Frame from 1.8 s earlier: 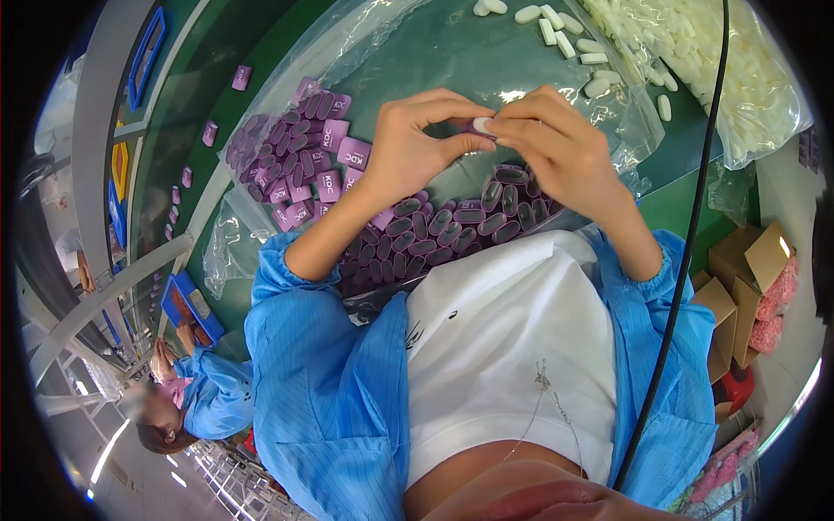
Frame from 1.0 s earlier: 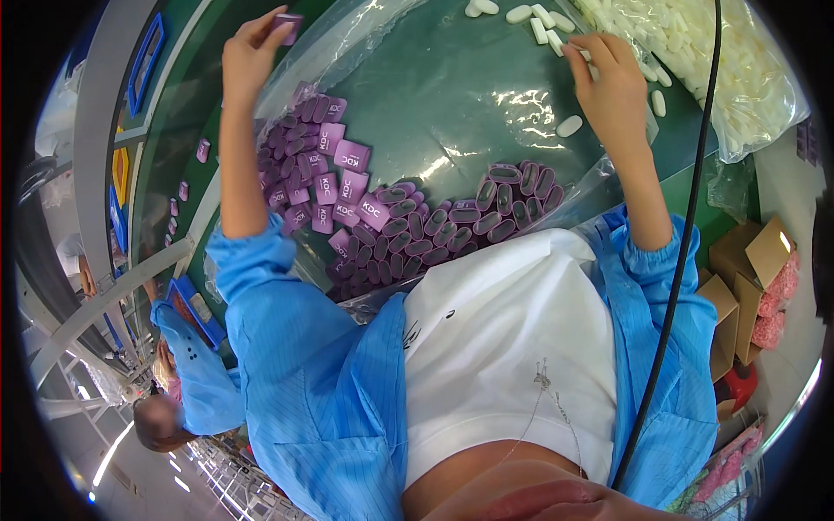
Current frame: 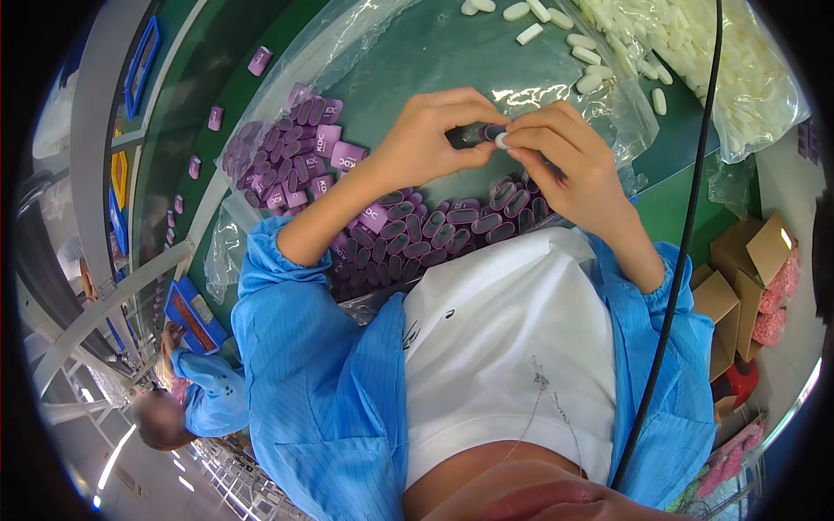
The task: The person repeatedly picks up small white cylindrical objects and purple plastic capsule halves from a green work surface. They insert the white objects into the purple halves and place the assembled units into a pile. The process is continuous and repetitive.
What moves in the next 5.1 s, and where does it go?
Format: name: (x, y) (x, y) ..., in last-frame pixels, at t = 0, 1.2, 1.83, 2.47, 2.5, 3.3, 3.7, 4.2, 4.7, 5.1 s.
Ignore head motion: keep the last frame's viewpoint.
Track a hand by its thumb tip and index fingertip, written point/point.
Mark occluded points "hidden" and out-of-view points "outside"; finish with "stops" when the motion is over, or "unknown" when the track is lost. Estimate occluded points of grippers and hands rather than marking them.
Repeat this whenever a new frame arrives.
purple plastic capsule half: (480, 134) (470, 127) (265, 49) (217, 120) stops
purple plastic capsule half: hidden hidden (529, 170) (518, 127) (509, 116) (474, 89) (478, 96) (474, 100) (261, 42) (260, 59)
white oblong insert: (529, 34) (529, 34) (524, 37) (534, 57) (538, 56) (491, 93) (496, 99) (494, 101) hidden hidden
white oblong insert: (568, 126) (568, 126) (568, 126) (568, 126) (568, 126) hidden hidden hidden (562, 129) (557, 111)
left hand: (488, 148)/(504, 125) (487, 136)/(498, 119) (258, 52)/(258, 31) (511, 149)/(492, 135) (502, 131)/(485, 118) (496, 111)/(495, 92) (496, 115)/(498, 95) (493, 113)/(499, 94) (263, 38)/(264, 15) (474, 105)/(479, 69)
right hand: (520, 149)/(518, 136) (521, 151)/(506, 133) (538, 40)/(528, 26) (541, 70)/(544, 61) (543, 71)/(545, 62) (509, 103)/(498, 94) (521, 110)/(508, 97) (516, 121)/(507, 103) (574, 131)/(564, 116) (560, 129)/(566, 126)

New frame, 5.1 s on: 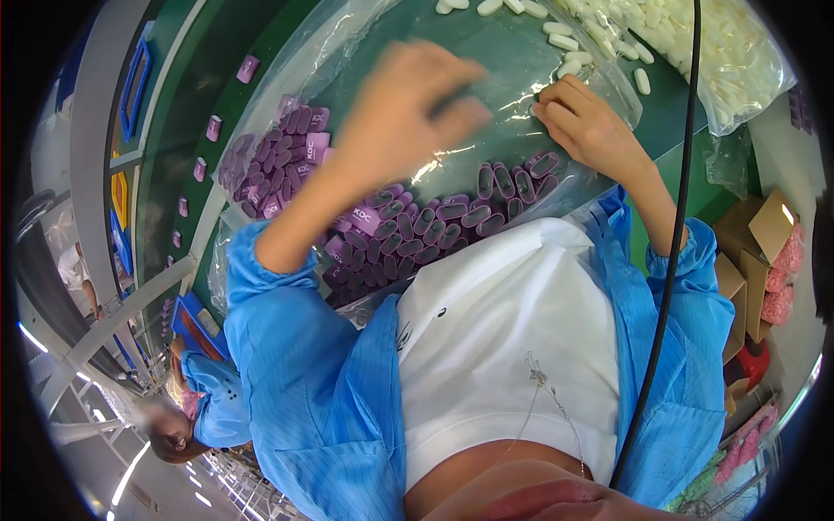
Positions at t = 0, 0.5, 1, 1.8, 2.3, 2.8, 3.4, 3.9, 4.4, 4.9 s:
purple plastic capsule half: (543, 164) (522, 101) (494, 92) (413, 42) (284, 93) (193, 155) stops
purple plastic capsule half: (485, 181) (485, 181) (485, 181) (485, 181) (485, 181) (457, 119) (439, 92) (439, 94) (251, 62) (216, 106)
white oblong insert: (538, 100) (541, 110) (491, 76) (416, 38) hidden hidden hidden hidden hidden hidden
white oblong insert: (490, 7) (490, 7) (490, 7) (490, 7) (484, 17) (499, 115) (483, 103) (471, 94) hidden hidden
white oblong insert: hidden hidden hidden hidden hidden (449, 1) (449, 1) (449, 1) (441, 4) (501, 98)
left hand: (455, 102)/(457, 66) (525, 119)/(533, 97) (512, 109)/(528, 55) (411, 55)/(402, 23) (317, 49)/(320, 19) (468, 132)/(463, 110) (474, 106)/(473, 83) (472, 106)/(471, 88) (244, 57)/(246, 36) (497, 175)/(492, 146)
right hand: (544, 118)/(549, 114) (551, 122)/(549, 110) (519, 107)/(510, 94) (557, 71)/(551, 52) (484, 23)/(484, 18) (513, 124)/(504, 108) (486, 106)/(469, 90) (511, 100)/(493, 84) (442, 8)/outside (512, 103)/(506, 89)

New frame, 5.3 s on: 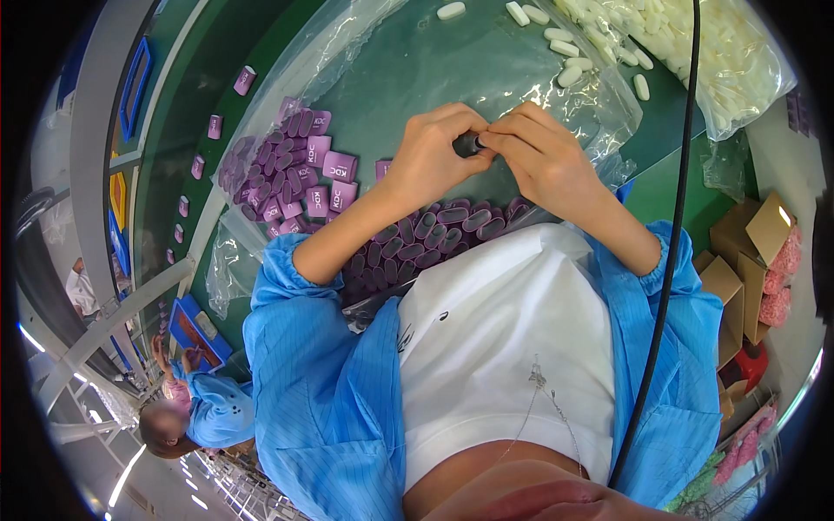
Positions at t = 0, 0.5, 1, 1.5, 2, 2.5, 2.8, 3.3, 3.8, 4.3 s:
purple plastic capsule half: (470, 142) (462, 148) (459, 150) (421, 113) (322, 87) (228, 77) stops
purple plastic capsule half: (527, 175) (527, 175) (527, 175) (527, 175) (527, 175) (485, 133) (466, 122) (460, 124) (461, 125) (324, 38)
white oblong insert: (494, 124) (482, 145) (477, 147) (434, 106) hidden hidden hidden hidden hidden hidden
white oblong insert: (451, 10) (451, 10) (451, 10) (451, 10) (448, 16) (505, 87) (487, 120) (483, 121) (480, 123) (332, 31)
left hand: (485, 157)/(485, 135) (485, 160)/(486, 140) (481, 161)/(483, 140) (421, 110)/(425, 90) (297, 25)/outside (500, 158)/(491, 130) (491, 136)/(476, 118) (499, 138)/(478, 122) (489, 138)/(477, 122) (343, 49)/(335, 31)
right hand: (506, 157)/(491, 139) (514, 157)/(493, 140) (516, 162)/(491, 147) (550, 71)/(539, 61) (455, 27)/(455, 15) (512, 99)/(509, 81) (505, 137)/(493, 121) (511, 136)/(497, 119) (506, 143)/(486, 123) (529, 59)/(523, 47)

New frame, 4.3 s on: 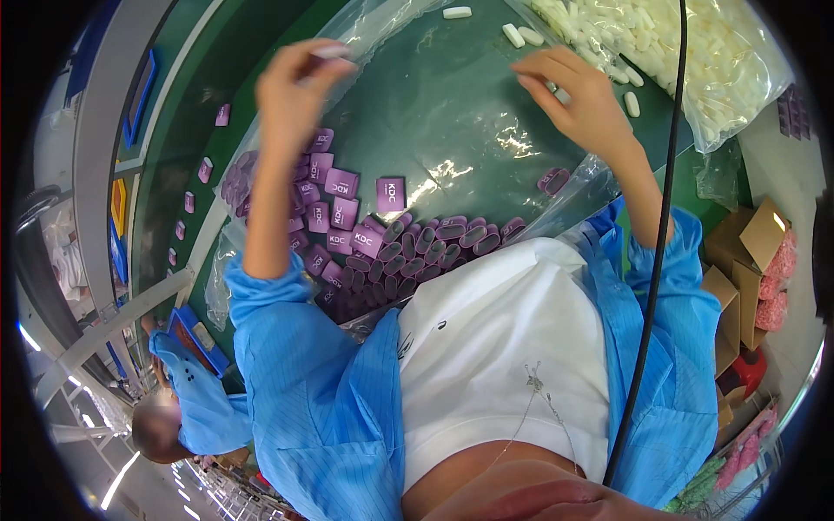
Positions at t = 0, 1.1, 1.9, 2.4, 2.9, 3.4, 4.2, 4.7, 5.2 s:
purple plastic capsule half: (327, 59) (186, 208) stops
purple plastic capsule half: (554, 181) (510, 136) (514, 133) (502, 111) (267, 75) (205, 171) stops
purple plastic capsule half: hidden hidden hidden hidden hidden (362, 132) (381, 134) (384, 136) (266, 63)
white oblong insert: (456, 12) (530, 139) (527, 134) (500, 109) hidden hidden hidden hidden hidden
white oblong insert: hidden hidden hidden hidden hidden (509, 50) (426, 117) (435, 115) hidden
left hand: (342, 69)/(335, 51) (519, 148)/(528, 126) (519, 148)/(525, 128) (479, 114)/(495, 89) (272, 73)/(265, 55) (392, 131)/(383, 113) (450, 126)/(437, 107) (451, 130)/(442, 109) (271, 68)/(260, 52)
right hand: (522, 81)/(516, 69) (539, 143)/(532, 131) (554, 145)/(534, 128) (551, 130)/(544, 108) (506, 40)/(509, 36) (523, 60)/(510, 50) (449, 127)/(431, 114) (461, 122)/(438, 110) (542, 94)/(537, 80)

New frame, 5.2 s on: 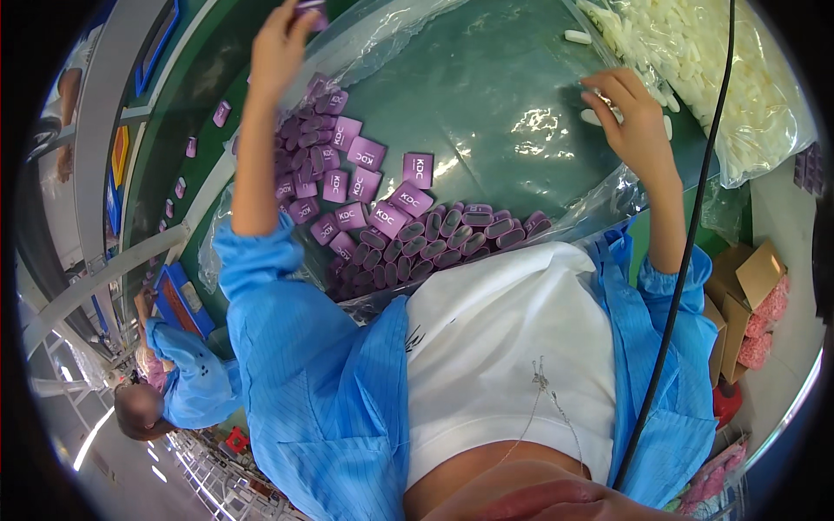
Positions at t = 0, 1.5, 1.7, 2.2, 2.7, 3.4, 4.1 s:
purple plastic capsule half: (311, 13) (268, 56) stops
purple plastic capsule half: hidden (451, 124) (450, 123) (454, 122) (463, 122) (288, 38) (250, 84)
purple plastic capsule half: hidden hidden hidden (367, 155) (367, 155) (367, 155) (442, 142)
white oblong insert: (592, 117) (473, 123) (469, 121) (475, 122) (482, 125) hidden hidden
white oblong insert: hidden (607, 127) (607, 127) (607, 127) (607, 127) (605, 124) (504, 128)
left hand: (313, 20)/(304, 2) (478, 136)/(473, 114) (479, 134)/(472, 114) (483, 136)/(477, 117) (488, 138)/(483, 120) (286, 33)/(288, 14) (459, 150)/(437, 132)
right hand: (587, 100)/(585, 86) (492, 132)/(483, 120) (486, 134)/(479, 121) (506, 139)/(491, 124) (506, 132)/(495, 119) (603, 123)/(609, 114) (515, 138)/(511, 123)

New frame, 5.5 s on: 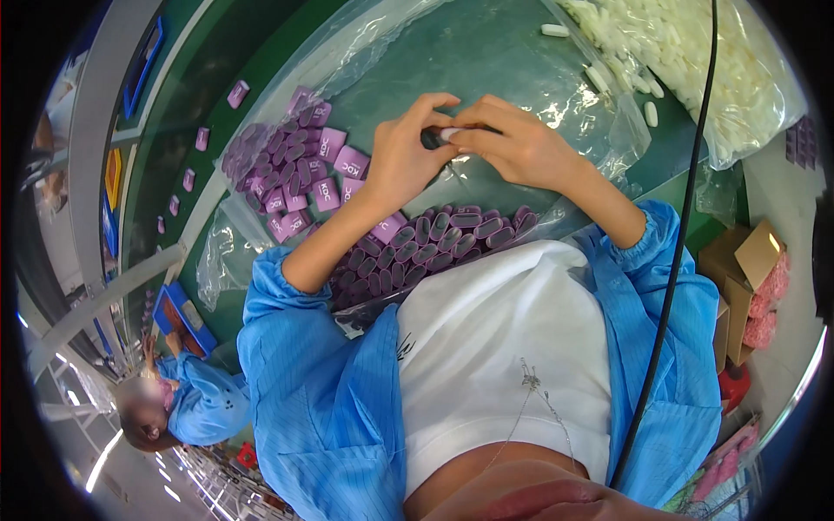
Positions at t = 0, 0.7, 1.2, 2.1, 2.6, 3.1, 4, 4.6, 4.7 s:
purple plastic capsule half: (434, 135) (321, 102) (234, 88) stops
purple plastic capsule half: (352, 162) (352, 162) (373, 172) (440, 126) (440, 126) (422, 79) (243, 79) stops
purple plastic capsule half: (331, 143) (331, 143) (331, 143) (331, 143) (331, 143) (342, 138) (363, 129) (462, 119) (466, 120)
white oblong insert: (555, 30) (525, 72) (510, 86) (480, 108) (461, 122) (428, 71) hidden hidden hidden
white oblong insert: hidden hidden (597, 80) (597, 80) (597, 80) (597, 80) (559, 95) (482, 113) (484, 113)
left hand: (464, 146)/(451, 102) (308, 61)/(311, 33) (365, 178)/(377, 154) (466, 135)/(468, 115) (465, 134)/(466, 117) (408, 86)/(410, 67) (373, 145)/(361, 127) (470, 135)/(466, 105) (472, 137)/(467, 105)
right hand: (474, 144)/(464, 133) (542, 77)/(545, 70) (517, 95)/(527, 89) (484, 128)/(467, 120) (492, 124)/(471, 114) (530, 107)/(522, 85) (566, 105)/(564, 97) (490, 119)/(489, 110) (492, 119)/(493, 110)

